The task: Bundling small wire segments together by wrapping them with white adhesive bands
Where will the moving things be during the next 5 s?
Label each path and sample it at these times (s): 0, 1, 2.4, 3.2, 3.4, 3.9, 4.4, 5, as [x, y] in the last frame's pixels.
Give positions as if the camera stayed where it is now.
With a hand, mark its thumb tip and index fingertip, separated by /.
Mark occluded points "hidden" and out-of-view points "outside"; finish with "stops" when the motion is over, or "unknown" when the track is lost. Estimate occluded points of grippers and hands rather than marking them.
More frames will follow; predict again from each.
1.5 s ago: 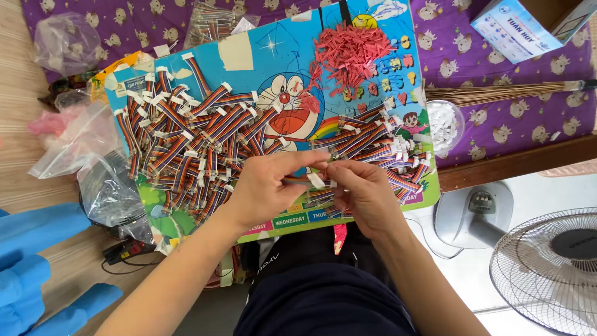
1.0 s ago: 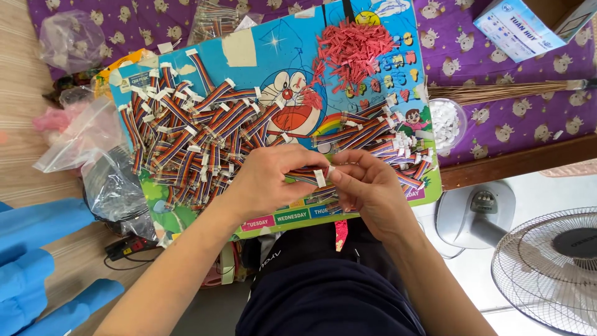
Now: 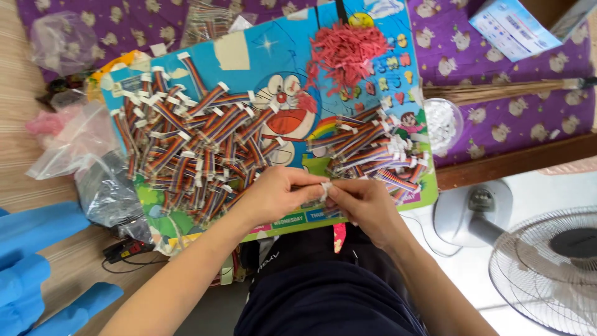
rainbow ribbon cable with white connector: hidden [295, 166] [293, 157] [306, 162] [306, 174] [311, 156] [310, 160] [302, 173]
rainbow ribbon cable with white connector: hidden [287, 113] [315, 106] [310, 121] [307, 137] [302, 158] [298, 166] [292, 175]
left hand: [323, 195]/[329, 183] [299, 125]/[301, 120] [312, 114]/[313, 104] [324, 139]/[327, 138] [316, 151]/[323, 144] [317, 165]/[328, 148] [310, 172]/[324, 154] [311, 177]/[321, 165]
right hand: [328, 188]/[320, 187] [320, 158]/[316, 156] [315, 151]/[311, 148] [334, 141]/[323, 143] [340, 147]/[325, 153] [332, 160]/[324, 158] [331, 168]/[327, 168] [328, 175]/[322, 169]

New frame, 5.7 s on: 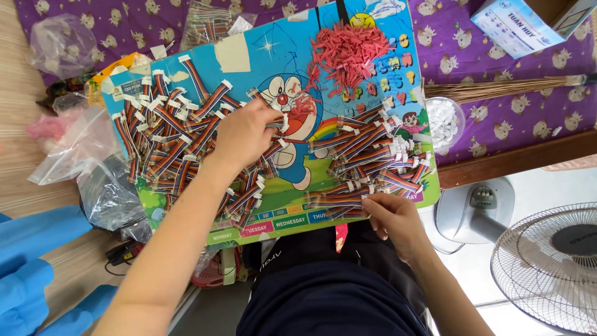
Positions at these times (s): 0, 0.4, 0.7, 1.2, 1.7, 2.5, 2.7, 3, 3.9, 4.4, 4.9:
rainbow ribbon cable with white connector: [269, 114] [282, 125] [310, 169] [328, 150] [313, 161] [314, 176] [312, 178] [317, 182] hidden hidden hidden
rainbow ribbon cable with white connector: hidden hidden [312, 137] [330, 123] [305, 163] [302, 179] [301, 179] [310, 183] hidden hidden hidden
rainbow ribbon cable with white connector: hidden hidden hidden hidden hidden hidden hidden hidden [315, 147] [305, 153] [297, 165]
rainbow ribbon cable with white connector: hidden hidden hidden hidden hidden hidden hidden hidden [277, 144] [298, 78] [305, 133]
left hand: [275, 131]/[280, 119] [283, 132]/[294, 126] [322, 146]/[337, 139] [330, 131]/[335, 123] [317, 170]/[330, 157] [327, 207]/[334, 169] [323, 183]/[334, 170] [334, 183]/[341, 175] [288, 152]/[296, 147] [296, 90]/[288, 86] [310, 145]/[325, 136]
right hand: [365, 203]/[361, 202] [363, 191]/[366, 205] [337, 172]/[335, 164] [340, 148]/[336, 143] [334, 163]/[327, 158] [335, 176]/[328, 175] [332, 182]/[328, 175] [336, 187]/[330, 181] [334, 164]/[338, 141] [330, 151]/[327, 145] [323, 145]/[318, 147]

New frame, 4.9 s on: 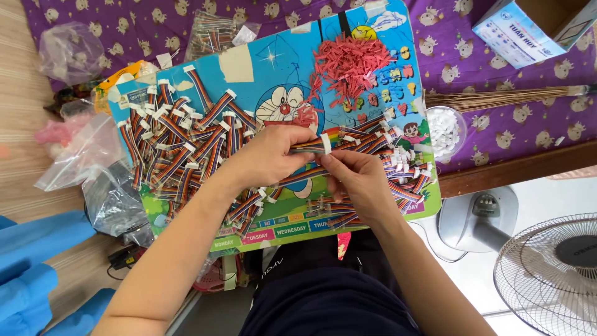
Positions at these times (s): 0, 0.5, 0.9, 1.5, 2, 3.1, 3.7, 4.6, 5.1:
rainbow ribbon cable with white connector: [298, 177] [309, 177] [309, 183] [308, 185] [333, 208] hidden hidden hidden hidden
rainbow ribbon cable with white connector: [306, 146] [301, 176] [302, 187] [303, 188] [333, 211] hidden hidden hidden hidden
rainbow ribbon cable with white connector: hidden hidden hidden hidden [270, 168] [321, 186] [318, 156] [319, 138] [319, 165]
rainbow ribbon cable with white connector: hidden hidden hidden hidden hidden [309, 111] [294, 104] [309, 127] [304, 159]
left hand: [311, 158]/[326, 149] [317, 180]/[324, 164] [319, 188]/[332, 174] [325, 194]/[336, 178] [286, 175]/[282, 170] [313, 124]/[310, 116] [307, 120]/[303, 108] [316, 131]/[321, 121] [322, 169]/[327, 154]
right hand: [324, 158]/[318, 159] [330, 178]/[324, 169] [331, 182]/[322, 183] [329, 190]/[322, 183] [358, 213]/[355, 214] [338, 190]/[334, 186] [329, 161]/[323, 164] [326, 135]/[318, 139] [328, 168]/[320, 165]

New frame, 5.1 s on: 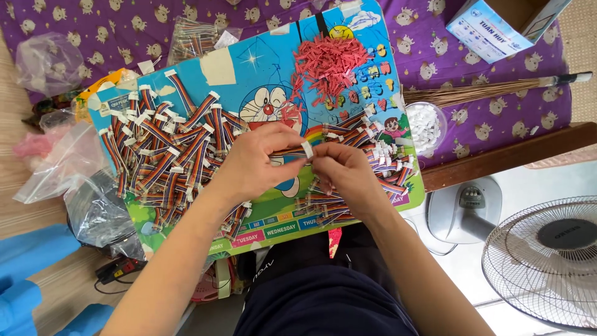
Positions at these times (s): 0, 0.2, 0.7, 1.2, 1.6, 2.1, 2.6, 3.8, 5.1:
rainbow ribbon cable with white connector: [303, 159] [298, 174] [297, 190] [295, 192] [293, 189] [300, 197] [321, 196] hidden hidden
rainbow ribbon cable with white connector: [287, 152] [284, 174] [285, 198] [283, 199] [283, 193] [296, 198] [321, 199] hidden hidden
rainbow ribbon cable with white connector: hidden hidden hidden hidden hidden hidden [259, 150] [302, 142] [290, 165]
rainbow ribbon cable with white connector: hidden hidden hidden hidden hidden hidden hidden [290, 124] [282, 167]
left hand: [305, 162]/[309, 147] [298, 187]/[307, 168] [307, 200]/[314, 188] [308, 202]/[315, 186] [303, 193]/[314, 179] [320, 200]/[323, 188] [259, 157]/[263, 150] [302, 133]/[308, 124] [301, 168]/[312, 152]
right hand: [312, 161]/[304, 159] [314, 182]/[315, 154] [312, 189]/[304, 184] [314, 192]/[307, 184] [318, 194]/[312, 183] [322, 200]/[316, 193] [347, 202]/[349, 211] [311, 135]/[307, 135] [312, 168]/[304, 162]

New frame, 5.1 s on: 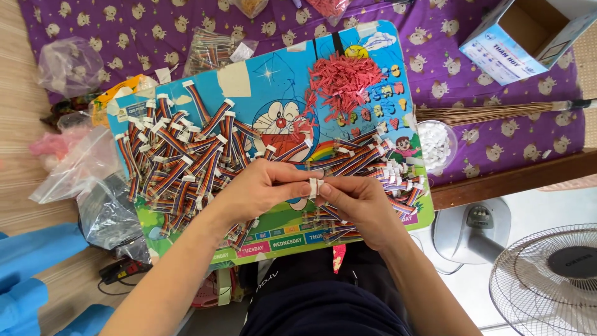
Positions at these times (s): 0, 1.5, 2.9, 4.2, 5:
rainbow ribbon cable with white connector: hidden [313, 185] [328, 163] [346, 207] [343, 188]
rainbow ribbon cable with white connector: hidden [318, 131] [300, 171] [344, 209] [343, 191]
left hand: [312, 188]/[324, 173] [316, 141]/[311, 132] [316, 179]/[323, 162] [235, 128]/[220, 123] [298, 178]/[299, 166]
right hand: [322, 188]/[315, 181] [334, 185]/[331, 179] [328, 172]/[334, 155] [350, 172]/[347, 183] [317, 153]/[313, 156]

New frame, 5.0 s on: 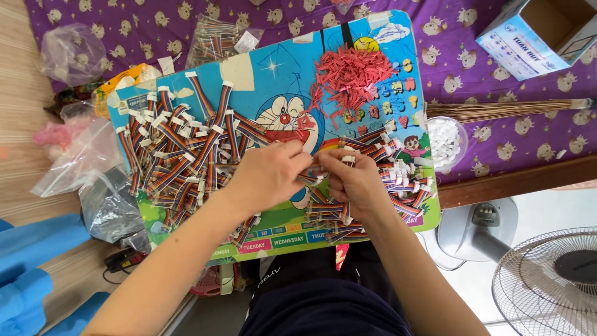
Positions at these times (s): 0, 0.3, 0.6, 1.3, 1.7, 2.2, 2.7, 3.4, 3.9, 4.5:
rainbow ribbon cable with white connector: [347, 191] [352, 208] [358, 200] [350, 214] [349, 228] [355, 227] hidden hidden hidden hidden
rainbow ribbon cable with white connector: [347, 194] [352, 210] [358, 201] [350, 216] [349, 230] [355, 229] hidden hidden hidden hidden
rainbow ribbon cable with white connector: [308, 177] [300, 188] [327, 164] [303, 182] [297, 194] [299, 196] [313, 198] hidden hidden hidden
rainbow ribbon cable with white connector: hidden [338, 132] [334, 137] [296, 179] [290, 203] [290, 197] [315, 200] hidden hidden hidden
rainbow ribbon cable with white connector: hidden hidden hidden hidden hidden hidden [278, 156] [317, 168] [306, 180] [314, 189]
rainbow ribbon cable with white connector: hidden hidden hidden hidden hidden hidden hidden [295, 166] [308, 111] [302, 180]
left hand: [300, 179]/[302, 167] [334, 122]/[337, 126] [327, 144]/[335, 131] [306, 189]/[315, 172] [301, 205]/[317, 190] [306, 204]/[317, 189] [304, 169]/[301, 156] [305, 176]/[311, 176] [302, 116]/[299, 108] [315, 179]/[334, 167]
right hand: [321, 155]/[317, 157] [324, 179]/[320, 178] [339, 159]/[334, 159] [323, 186]/[319, 173] [317, 194]/[310, 194] [323, 201]/[316, 193] [333, 189]/[328, 186] [334, 166]/[324, 158] [334, 171]/[329, 169] [328, 168]/[321, 167]

